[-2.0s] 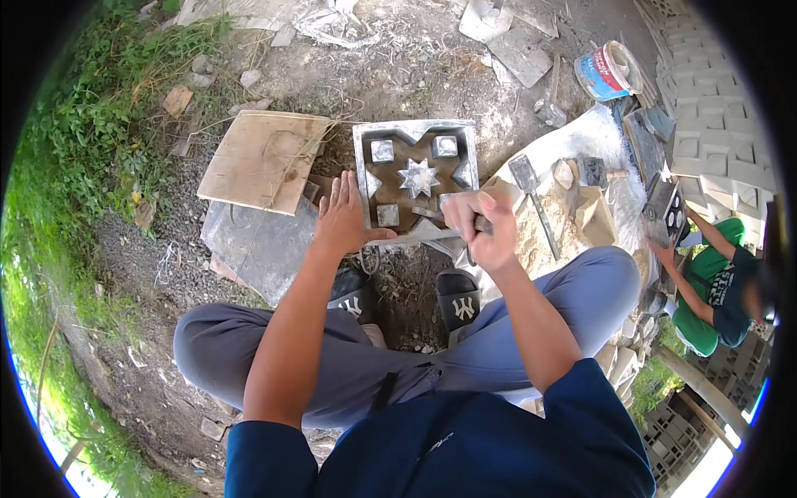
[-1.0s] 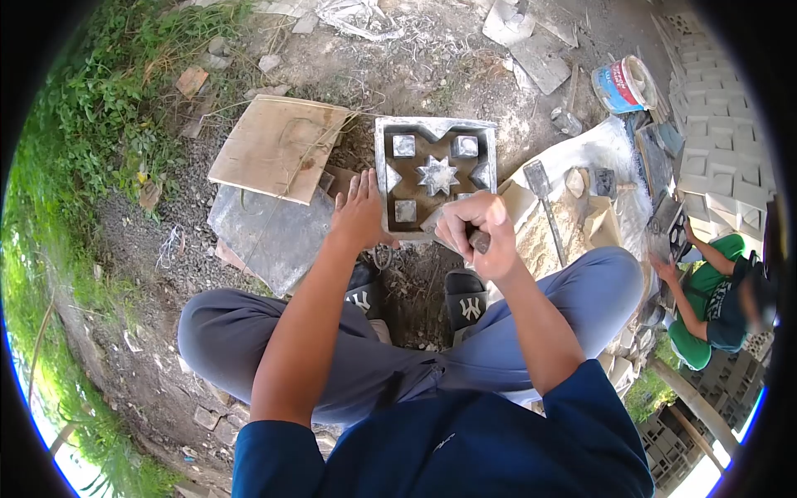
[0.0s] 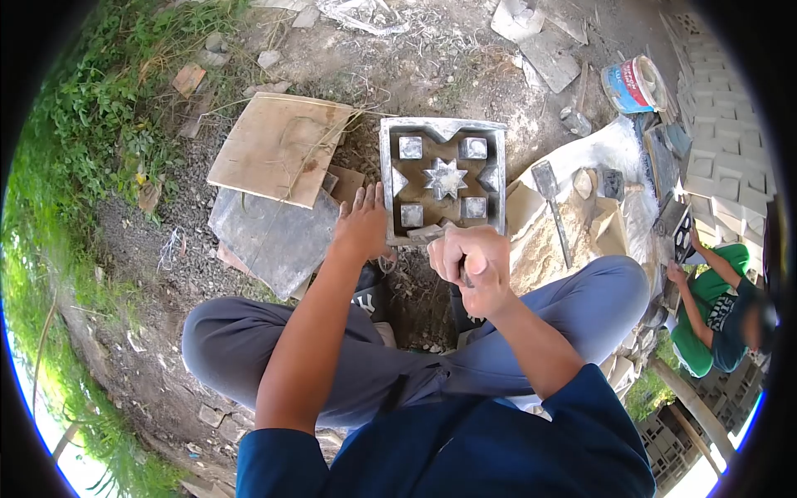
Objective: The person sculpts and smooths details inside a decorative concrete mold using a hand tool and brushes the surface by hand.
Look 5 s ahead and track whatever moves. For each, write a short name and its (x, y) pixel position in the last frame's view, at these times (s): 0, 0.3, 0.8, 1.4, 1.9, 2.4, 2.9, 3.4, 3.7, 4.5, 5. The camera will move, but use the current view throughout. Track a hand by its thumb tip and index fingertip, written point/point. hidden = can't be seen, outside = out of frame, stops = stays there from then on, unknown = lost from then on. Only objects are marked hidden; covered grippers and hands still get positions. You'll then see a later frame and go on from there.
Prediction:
metal tamping tool with flat head: (443, 249) (426, 273) (387, 300) (441, 259) (465, 233) (456, 232) (454, 232) (456, 227) (459, 223) (457, 226) (454, 232)
left hand: (389, 265)/(375, 189) (389, 261)/(374, 188) (376, 259)/(359, 192) (393, 259)/(368, 194) (382, 257)/(371, 197) stops
right hand: (475, 257)/(459, 279) (412, 293)/(436, 287) (370, 300)/(401, 298) (408, 307)/(440, 315) (501, 272)/(483, 288) (517, 271)/(491, 290) (515, 248)/(480, 270) (501, 242)/(483, 254) (514, 231)/(497, 256) (496, 234)/(487, 259) (502, 246)/(487, 269)

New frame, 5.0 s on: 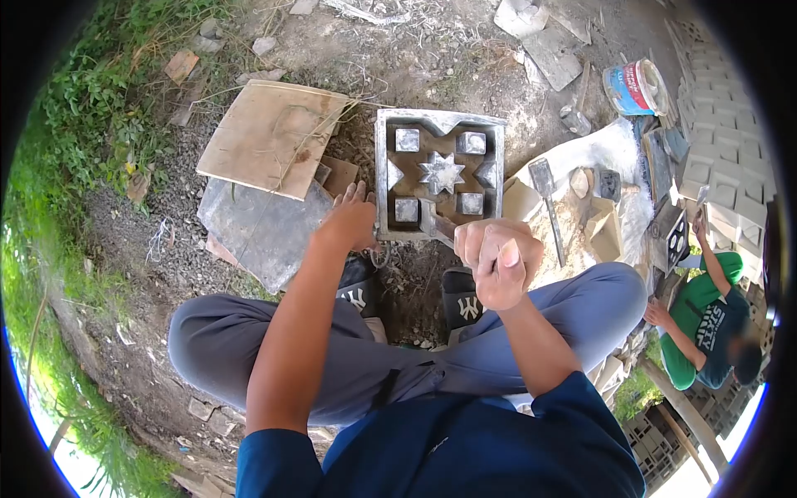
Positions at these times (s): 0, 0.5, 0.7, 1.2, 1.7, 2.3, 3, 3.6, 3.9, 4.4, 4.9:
metal tamping tool with flat head: (453, 232) (454, 221) (454, 218) (456, 229) (459, 225) (457, 227) (461, 224) (427, 259) (405, 258) (413, 261) (505, 233)
right hand: (505, 249)/(486, 271) (489, 224)/(482, 252) (489, 230)/(485, 255) (494, 230)/(483, 259) (486, 212)/(483, 249) (468, 220)/(475, 250) (475, 218)/(483, 248) (450, 273)/(455, 260) (420, 285)/(429, 277) (442, 303)/(446, 297) (616, 237)/(591, 263)

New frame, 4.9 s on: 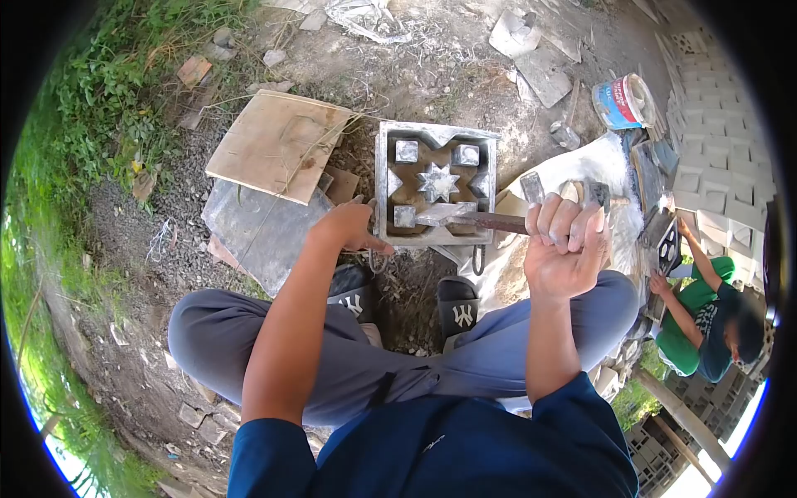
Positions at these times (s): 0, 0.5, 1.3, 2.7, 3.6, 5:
metal tamping tool with flat head: (496, 222) (492, 218) (456, 223) (457, 230) (461, 233) (440, 214)
left hand: (387, 255)/(368, 204) (396, 248)/(363, 218) (396, 249)/(369, 220) (393, 253)/(371, 220) (393, 252)/(366, 219) (393, 259)/(370, 225)
right hand: (596, 219)/(575, 246) (557, 233)/(536, 262) (480, 215)/(484, 247) (473, 244)/(484, 268) (475, 258)/(484, 275) (458, 215)/(473, 242)

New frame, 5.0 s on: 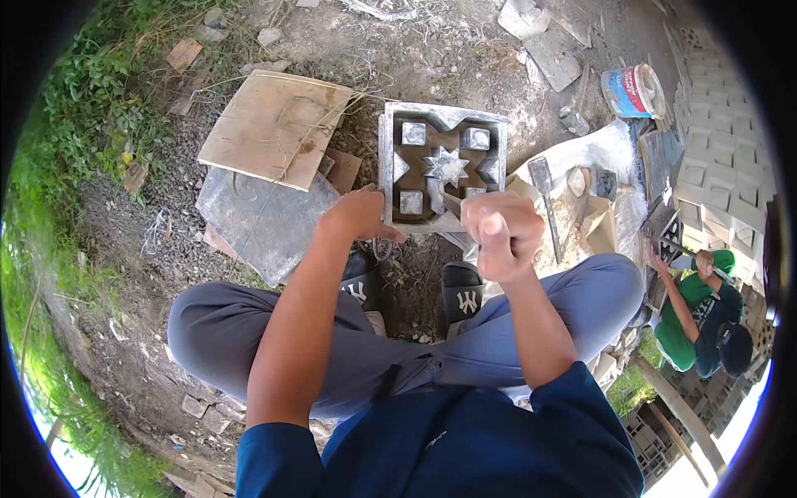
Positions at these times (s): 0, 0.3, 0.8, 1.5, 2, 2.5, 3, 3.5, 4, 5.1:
metal tamping tool with flat head: (458, 209) (462, 201) (464, 200) (471, 214) (478, 218) (495, 218) (412, 183) (420, 162) (432, 164) (463, 173)
left hand: (399, 247)/(374, 211) (401, 245)/(371, 209) (398, 245)/(370, 211) (398, 246)/(369, 210) (399, 238)/(364, 206) (477, 224)/(468, 201) (421, 141)/(424, 179) (422, 112)/(421, 165) (453, 136)/(435, 173) (446, 141)/(447, 164)
right hand: (479, 212)/(491, 239) (478, 197)/(494, 227) (478, 198)/(490, 225) (464, 191)/(486, 224) (481, 183)/(498, 224) (561, 216)/(513, 257) (669, 240)/(615, 227) (627, 224)/(577, 228) (605, 203)/(556, 211) (592, 211)/(548, 219)

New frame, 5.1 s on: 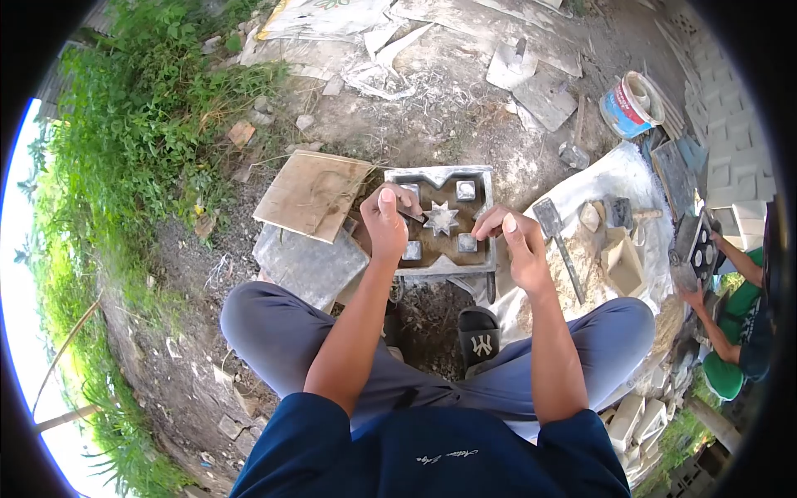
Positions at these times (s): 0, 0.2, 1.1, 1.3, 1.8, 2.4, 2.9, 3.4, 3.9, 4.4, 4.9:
left hand: (379, 190)/(401, 208) (382, 178)/(396, 208) (381, 180)/(387, 209) (372, 185)/(381, 214) (363, 195)/(375, 218) (368, 181)/(377, 208) (368, 181)/(373, 207) (366, 191)/(379, 218) (381, 188)/(381, 218) (403, 201)/(391, 226) (400, 200)/(390, 225)
right hand: (507, 217)/(484, 237) (499, 222)/(478, 243) (494, 229)/(475, 247) (487, 228)/(469, 246) (473, 235)/(464, 249) (478, 235)/(470, 250) (474, 236)/(472, 246) (474, 235)/(470, 247) (462, 236)/(467, 240) (467, 235)/(470, 247) (469, 237)/(473, 244)

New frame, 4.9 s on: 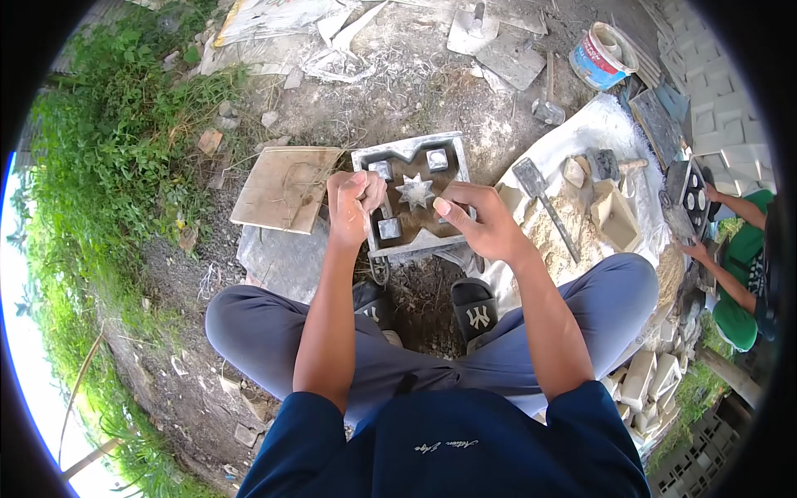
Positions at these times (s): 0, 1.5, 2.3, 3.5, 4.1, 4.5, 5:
metal tamping tool with flat head: (379, 199) (379, 215) (374, 214) (375, 218) (367, 215) (374, 217) (380, 214)
left hand: (358, 176)/(355, 204) (326, 194)/(364, 209) (356, 166)/(353, 200) (345, 190)/(347, 220) (332, 172)/(338, 206) (341, 172)/(345, 217) (353, 158)/(354, 199)
right hand: (437, 203)/(445, 211) (424, 215)/(442, 221) (424, 220)/(440, 225) (421, 220)/(438, 226) (417, 219)/(434, 220) (422, 221)/(440, 223) (426, 220)/(440, 223)

